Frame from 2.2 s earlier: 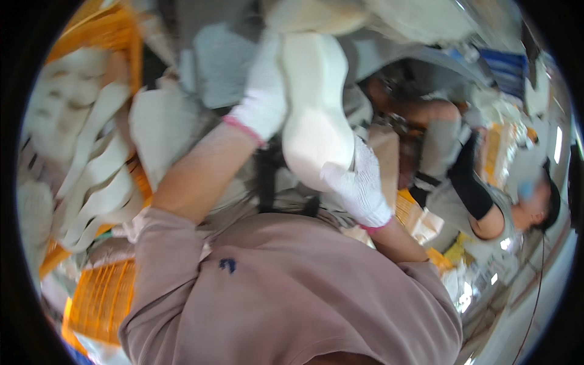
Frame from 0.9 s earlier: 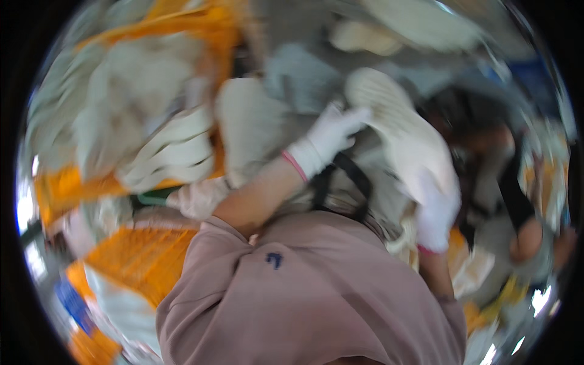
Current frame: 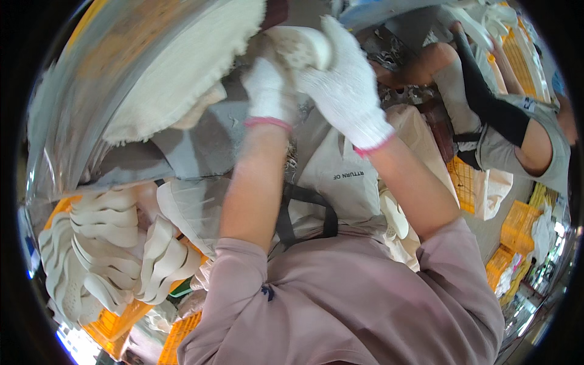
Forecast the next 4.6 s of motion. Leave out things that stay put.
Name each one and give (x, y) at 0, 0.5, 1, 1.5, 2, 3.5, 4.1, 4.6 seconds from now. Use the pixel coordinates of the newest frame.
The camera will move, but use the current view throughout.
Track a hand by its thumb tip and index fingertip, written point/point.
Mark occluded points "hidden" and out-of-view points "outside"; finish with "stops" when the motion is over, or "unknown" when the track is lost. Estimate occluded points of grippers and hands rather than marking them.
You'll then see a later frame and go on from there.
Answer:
white shoe sole: (294, 50) (301, 89) (240, 105) (277, 148) (256, 132) (301, 149) (266, 104) hidden
left hand: (266, 45)/(274, 47) (283, 59)/(287, 59) (209, 88)/(227, 80) (233, 92)/(252, 84) (225, 93)/(246, 81) (235, 107)/(265, 89) (216, 98)/(231, 82) (99, 291)/(78, 298)
right hand: (301, 57)/(329, 22) (294, 99)/(289, 56) (244, 132)/(233, 101) (240, 155)/(232, 122) (245, 178)/(246, 134) (329, 204)/(326, 177) (303, 141)/(294, 121) (393, 159)/(393, 141)

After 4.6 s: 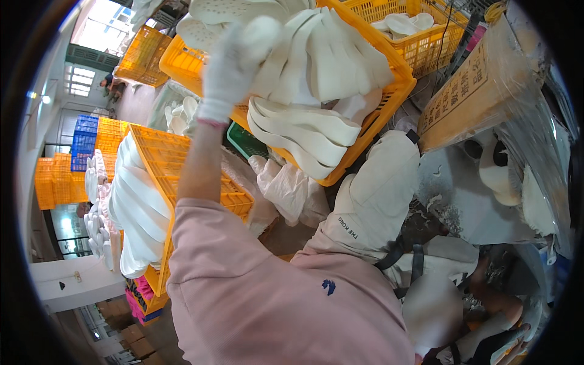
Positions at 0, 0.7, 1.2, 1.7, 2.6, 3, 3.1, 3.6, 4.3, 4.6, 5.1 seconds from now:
white shoe sole: hidden (382, 255) (466, 269) (506, 219) (464, 218) (488, 224) (464, 218) (480, 197) (459, 224) (469, 194) (470, 196)
white shoe sole: hidden (339, 187) (251, 69) stops
left hand: (256, 51)/(241, 17) (325, 124)/(326, 113) (423, 176)/(425, 138) (497, 191)/(495, 186) (483, 205)/(480, 192) (493, 201)/(493, 211) (476, 171)/(489, 198) (484, 185)/(486, 185) (475, 177)/(485, 190) (468, 159)/(477, 173) (466, 166)/(476, 172)
right hand: (438, 310)/(449, 304) (390, 266)/(425, 211) (467, 303)/(474, 291) (509, 240)/(520, 232) (513, 204)/(514, 206) (471, 251)/(483, 232) (452, 244)/(466, 225) (472, 201)/(483, 198) (437, 230)/(469, 223) (453, 202)/(476, 199) (459, 199)/(472, 194)

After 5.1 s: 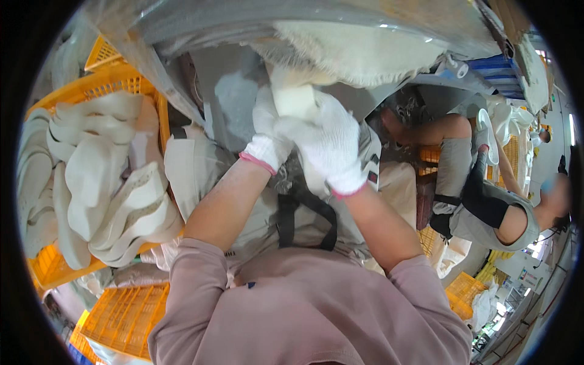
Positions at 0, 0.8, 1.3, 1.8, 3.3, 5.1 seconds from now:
white shoe sole: (297, 105) (334, 145) hidden hidden hidden hidden
white shoe sole: hidden hidden hidden (68, 244) (307, 106) (305, 92)
left hand: (269, 83)/(286, 74) (280, 76)/(302, 70) (111, 176)/(75, 163) (67, 227)/(40, 181) (301, 99)/(295, 81) (304, 89)/(299, 80)
right hand: (280, 127)/(293, 105) (345, 179)/(347, 156) (398, 207)/(405, 190) (211, 252)/(176, 173) (351, 70)/(347, 65) (292, 104)/(306, 96)

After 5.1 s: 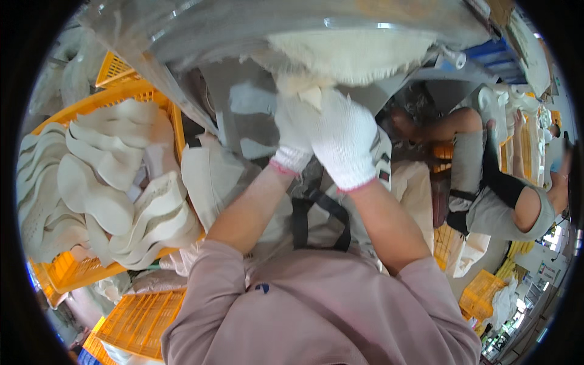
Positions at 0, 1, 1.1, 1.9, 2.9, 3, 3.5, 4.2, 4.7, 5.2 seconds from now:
white shoe sole: (311, 97) (301, 111) (303, 109) (308, 96) hidden hidden hidden hidden hidden hidden
white shoe sole: hidden hidden hidden hidden (139, 266) (139, 266) (154, 253) (183, 287) (287, 266) (389, 144)
stack of white shoe soles: hidden hidden hidden hidden (161, 198) (144, 198) (127, 182) (161, 168) (169, 196) (169, 196)
left hand: (311, 94)/(305, 85) (279, 79)/(302, 81) (279, 82)/(302, 83) (263, 78)/(280, 70) (150, 208)/(149, 194) (124, 218)/(125, 201) (115, 205)/(118, 202) (159, 188)/(124, 184) (209, 198)/(184, 166) (365, 115)/(357, 102)
right hand: (299, 109)/(312, 101) (286, 132)/(307, 106) (288, 129)/(307, 105) (314, 145)/(317, 141) (392, 197)/(392, 177) (362, 200)/(356, 178) (185, 246)/(154, 194) (225, 276)/(195, 240) (373, 262)/(356, 222) (413, 174)/(419, 155)

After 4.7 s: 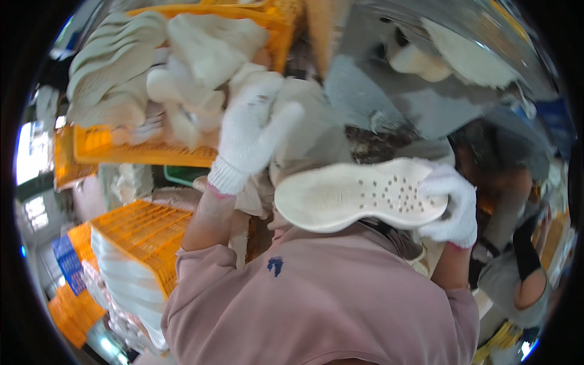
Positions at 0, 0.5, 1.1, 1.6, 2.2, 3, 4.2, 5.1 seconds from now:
white shoe sole: (360, 194) (462, 145) (433, 117) (456, 86) (441, 114) (411, 130) (403, 77) (428, 137)
left hand: (302, 120)/(287, 88) (447, 121)/(442, 110) (413, 102)/(408, 103) (427, 70)/(416, 69) (416, 79)/(435, 94) (399, 71)/(414, 80) (394, 75)/(397, 72) (396, 80)/(417, 84)
right hand: (418, 239)/(421, 191) (470, 184)/(478, 174) (446, 87)/(444, 82) (460, 90)/(476, 88) (428, 147)/(428, 130) (393, 112)/(400, 95) (382, 95)/(396, 87) (431, 169)/(428, 161)

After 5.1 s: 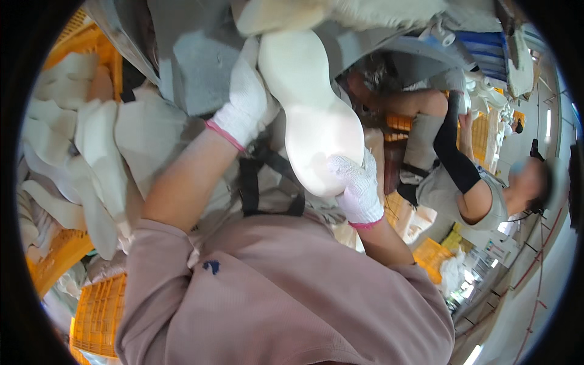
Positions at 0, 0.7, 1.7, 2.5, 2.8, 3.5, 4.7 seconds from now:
white shoe sole: hidden hidden (358, 95) (352, 47) (302, 33) (275, 76) (271, 97)
left hand: (254, 42)/(283, 38) (92, 242)/(67, 247) (333, 57)/(335, 49) (323, 24)/(331, 28) (288, 31)/(266, 27) (260, 30)/(297, 37) (247, 27)/(279, 33)
right hand: (325, 144)/(319, 130) (333, 171)/(335, 149) (383, 141)/(401, 112) (364, 69)/(405, 48) (331, 23)/(346, 16) (284, 115)/(281, 78) (244, 136)/(267, 81)

